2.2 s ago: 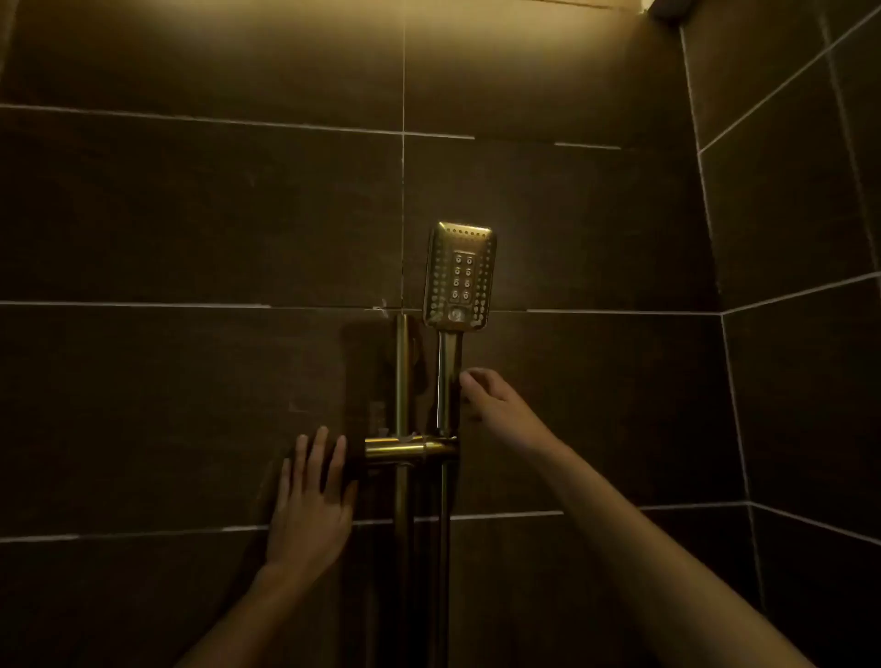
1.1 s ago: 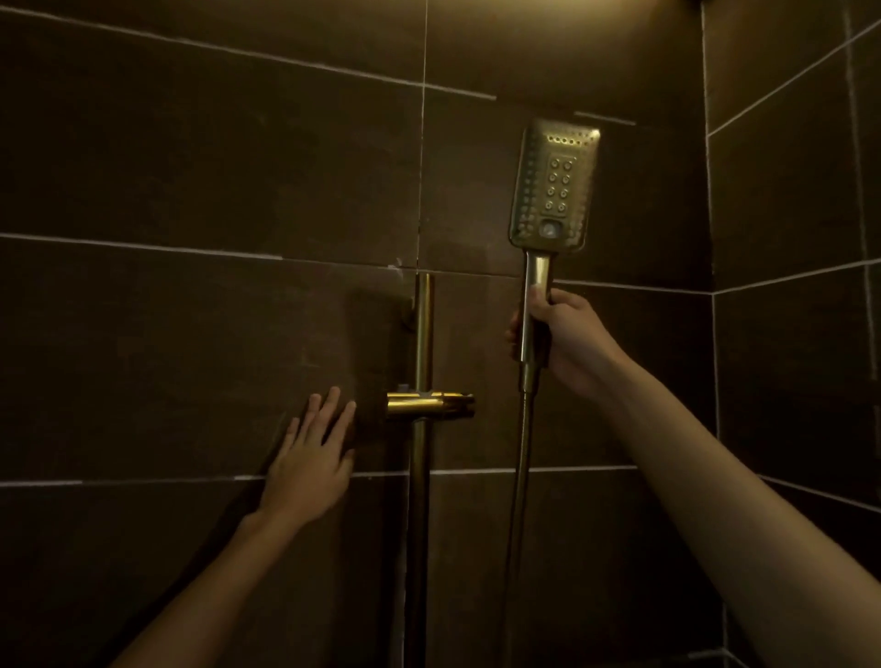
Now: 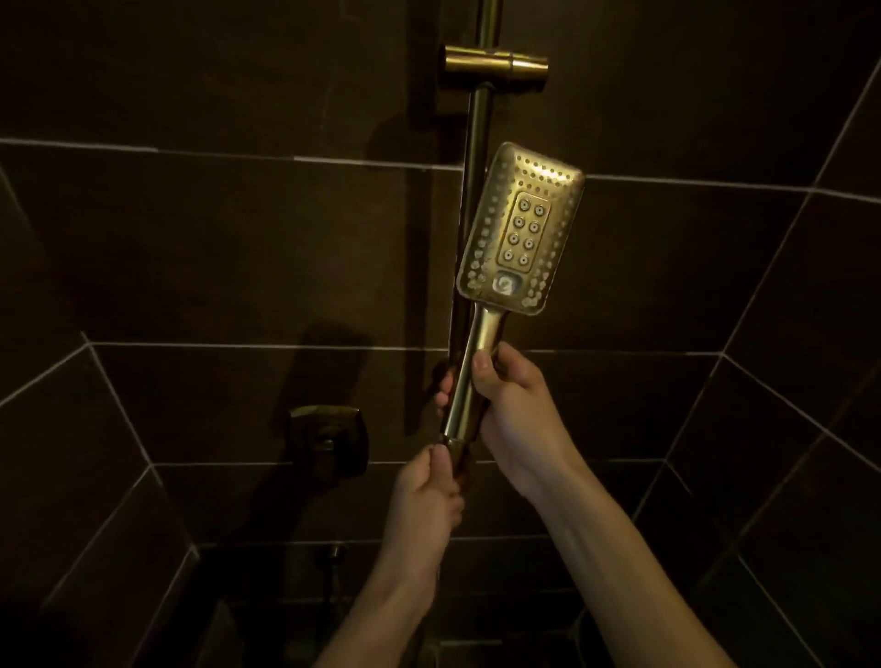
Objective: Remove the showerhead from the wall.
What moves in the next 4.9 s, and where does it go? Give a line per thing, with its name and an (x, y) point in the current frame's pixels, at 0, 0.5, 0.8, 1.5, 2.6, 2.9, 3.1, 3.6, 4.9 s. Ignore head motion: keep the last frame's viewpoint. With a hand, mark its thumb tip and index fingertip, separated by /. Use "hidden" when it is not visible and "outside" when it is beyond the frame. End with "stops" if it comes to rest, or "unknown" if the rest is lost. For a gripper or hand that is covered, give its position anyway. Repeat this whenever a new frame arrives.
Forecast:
gold handheld showerhead: (508, 275) (506, 293) (492, 290) (521, 291) (497, 291) (512, 283) (523, 280) (530, 298) (567, 313)
metal shower hose: (429, 627) (440, 650) (454, 596) (456, 567) (474, 464) (468, 566) (468, 562) (481, 457) (500, 467)
left hand: (441, 448)/(468, 447) (444, 468)/(463, 452) (451, 456)/(486, 466) (446, 452)/(476, 457) (472, 458)/(468, 433) (462, 441)/(498, 456) (463, 444)/(499, 456) (470, 447)/(486, 440) (488, 457)/(496, 442)
right hand: (478, 355)/(462, 342) (441, 386)/(440, 381) (477, 380)/(458, 350) (483, 358)/(469, 348) (472, 370)/(475, 339) (490, 361)/(471, 328) (499, 354)/(478, 333) (505, 357)/(485, 355) (518, 357)/(504, 340)

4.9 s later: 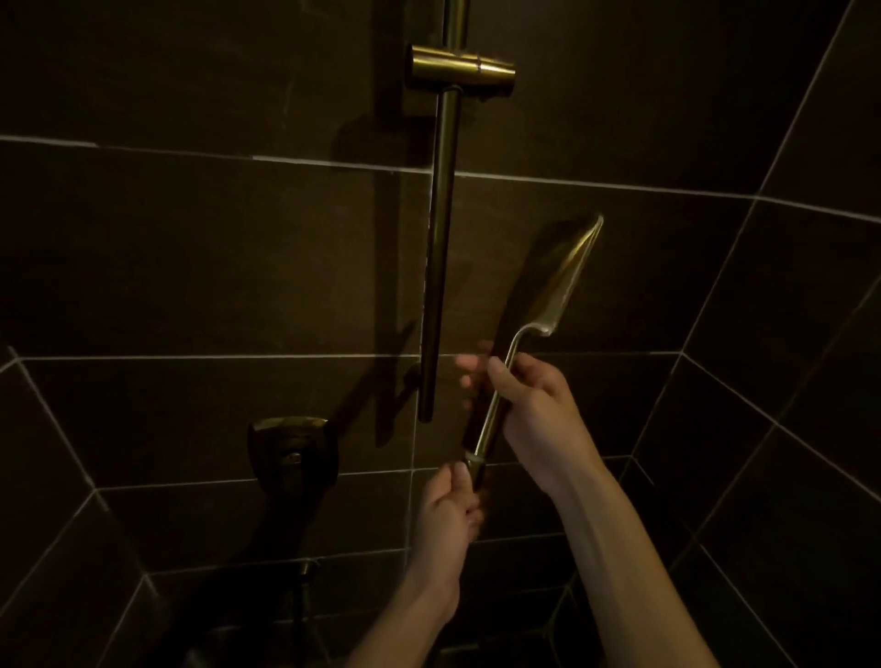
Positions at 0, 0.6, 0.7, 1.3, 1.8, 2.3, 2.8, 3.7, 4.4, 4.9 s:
gold handheld showerhead: (540, 317) (530, 309) (538, 304) (562, 315) (545, 317) (560, 266) (626, 201) (686, 113) (682, 96) (704, 99)
metal shower hose: (475, 472) (488, 479) (491, 480) (485, 477) (489, 474) (467, 532) (483, 413) (503, 202) (487, 227) (494, 236)
left hand: (464, 465)/(472, 449) (482, 483)/(486, 461) (481, 478)/(485, 463) (471, 471)/(493, 473) (473, 468)/(485, 464) (485, 446)/(494, 422) (501, 303)/(518, 296) outside (515, 52)/(506, 50) (522, 77)/(510, 36)
right hand: (493, 363)/(478, 345) (484, 349)/(487, 349) (493, 354)/(487, 348) (512, 378)/(499, 356) (512, 352)/(495, 333) (543, 317)/(532, 298) (594, 237)/(588, 234) (672, 151)/(650, 141) (663, 129)/(641, 120) (686, 134)/(669, 112)

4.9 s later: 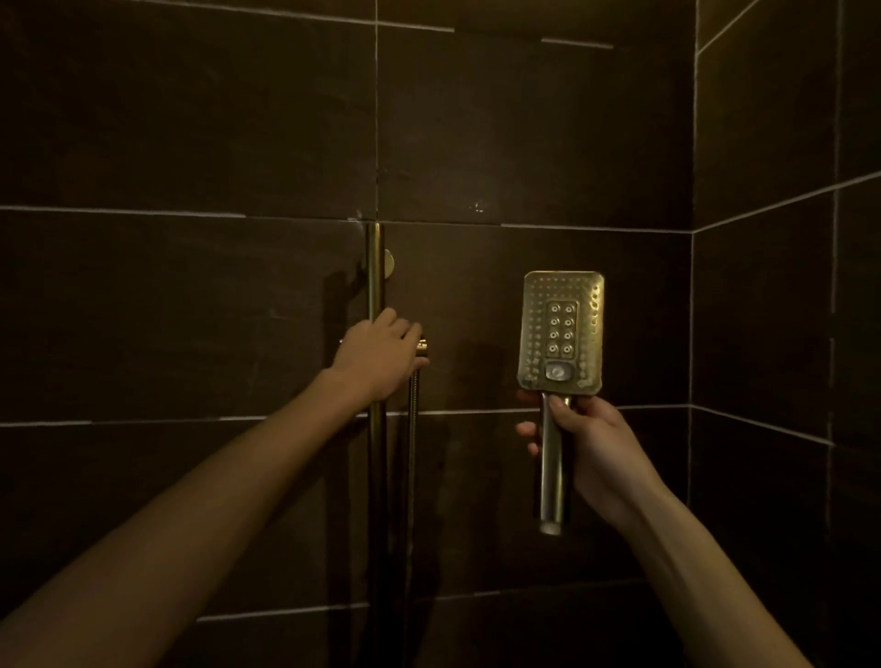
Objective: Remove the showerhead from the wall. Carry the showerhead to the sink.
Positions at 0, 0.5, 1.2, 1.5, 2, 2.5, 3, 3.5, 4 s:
gold handheld showerhead: (559, 372) (513, 439) outside outside hidden hidden hidden hidden hidden
metal shower hose: (412, 489) (399, 542) (399, 542) (399, 542) hidden hidden hidden hidden hidden
left hand: (428, 353)/(420, 323) (361, 538)/(357, 543) outside unknown
right hand: (551, 399)/(536, 380) (509, 472)/(492, 452) outside outside unknown

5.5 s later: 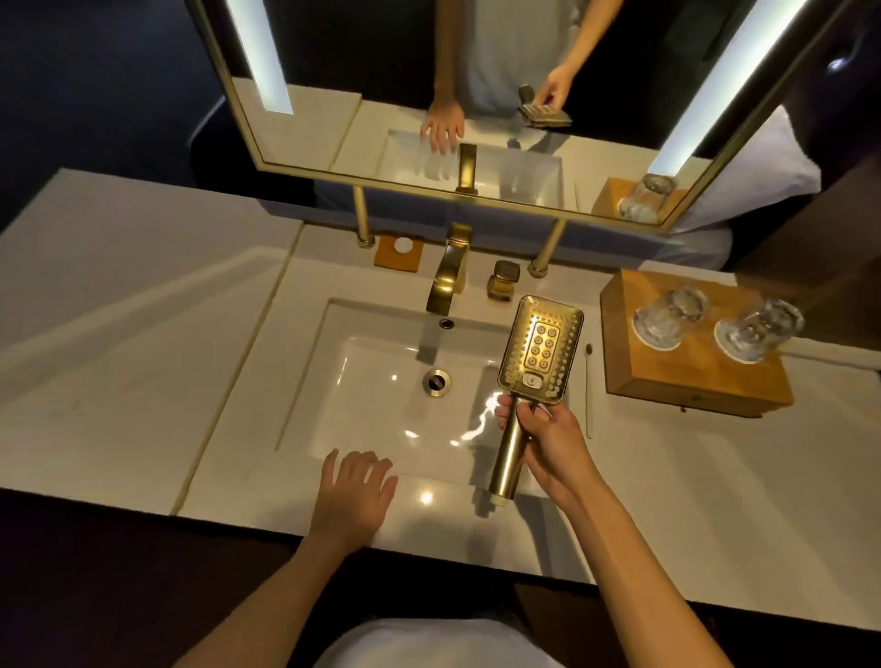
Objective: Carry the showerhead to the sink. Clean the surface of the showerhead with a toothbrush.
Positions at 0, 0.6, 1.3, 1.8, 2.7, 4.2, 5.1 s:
gold handheld showerhead: (533, 379) (477, 359) (458, 369) (440, 382) (412, 377) (406, 385) (406, 388)
white toothbrush: (589, 391) (589, 391) (589, 391) (587, 376) (536, 329) (432, 389) (426, 392)
left hand: (386, 480)/(381, 475) (392, 450)/(396, 459) (438, 414)/(451, 420) (422, 427)/(431, 430) (401, 422)/(411, 420) (392, 418)/(398, 430) (392, 418)/(397, 432)
right hand: (517, 411)/(513, 390) (460, 387)/(463, 361) (444, 391)/(442, 373) (599, 387)/(590, 392) (539, 343)/(535, 343) (431, 379)/(438, 398) (424, 385)/(438, 409)

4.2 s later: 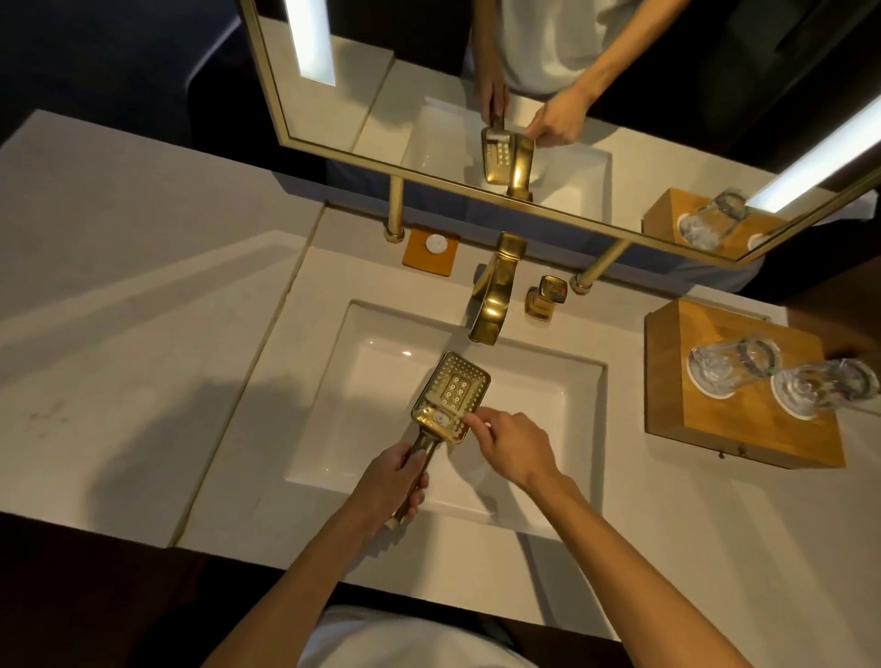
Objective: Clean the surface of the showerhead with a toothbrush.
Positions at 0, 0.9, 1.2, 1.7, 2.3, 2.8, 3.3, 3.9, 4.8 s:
gold handheld showerhead: (440, 417) (441, 421) (446, 425) (444, 424) (449, 423) (454, 428) (447, 434) (439, 428) (435, 430)
white toothbrush: (465, 419) (457, 425) (490, 388) (466, 419) (471, 408) (485, 394) (488, 389) (490, 401) (468, 436)
left hand: (423, 454)/(429, 468) (423, 455)/(428, 471) (425, 461)/(430, 477) (423, 457)/(427, 475) (425, 457)/(430, 472) (431, 461)/(433, 478) (423, 467)/(426, 486) (417, 463)/(420, 482) (414, 464)/(415, 482)
right hand: (469, 413)/(472, 431) (462, 421)/(472, 445) (489, 381)/(492, 411) (466, 410)/(468, 428) (470, 402)/(475, 433) (482, 388)/(491, 421) (485, 381)/(494, 412) (487, 396)/(499, 431) (470, 434)/(484, 470)

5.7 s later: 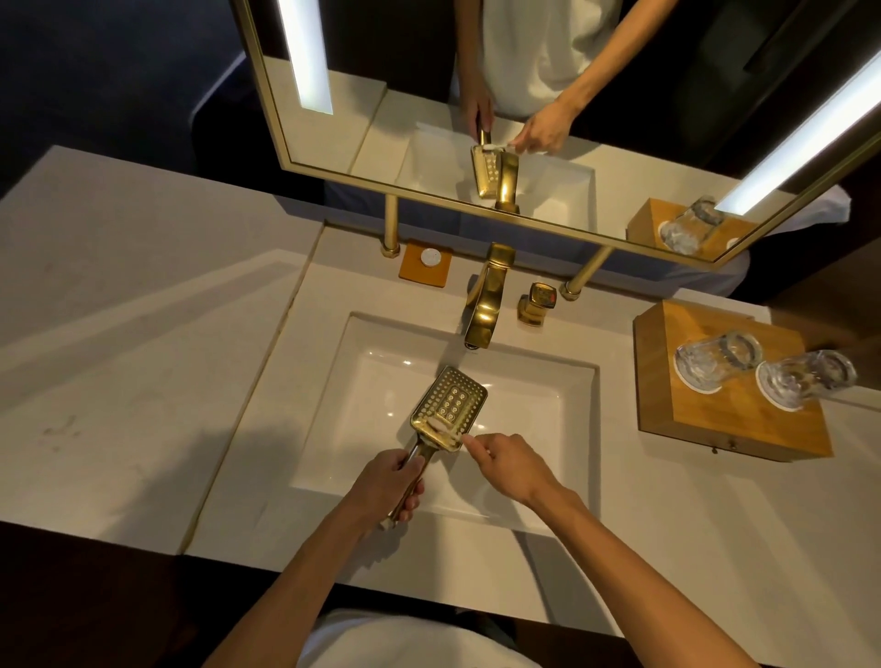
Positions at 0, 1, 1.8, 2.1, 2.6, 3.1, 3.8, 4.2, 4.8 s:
gold handheld showerhead: (439, 427) (445, 419) (430, 415) (432, 419) (433, 434) (437, 442) (447, 446) stops
white toothbrush: (464, 441) (457, 445) (490, 422) (490, 425) (507, 411) (492, 431) (503, 424) (497, 417) (477, 420)
left hand: (422, 459)/(423, 478) (430, 450)/(431, 472) (416, 446)/(417, 465) (415, 450)/(416, 470) (412, 465)/(412, 485) (415, 471)/(412, 491) (423, 476)/(420, 495) stops
right hand: (466, 433)/(483, 469) (460, 447)/(470, 476) (493, 422)/(507, 458) (492, 423)/(506, 459) (508, 407)/(522, 444) (497, 430)/(514, 468) (500, 420)/(516, 457) (494, 413)/(505, 450) (475, 413)/(494, 448)

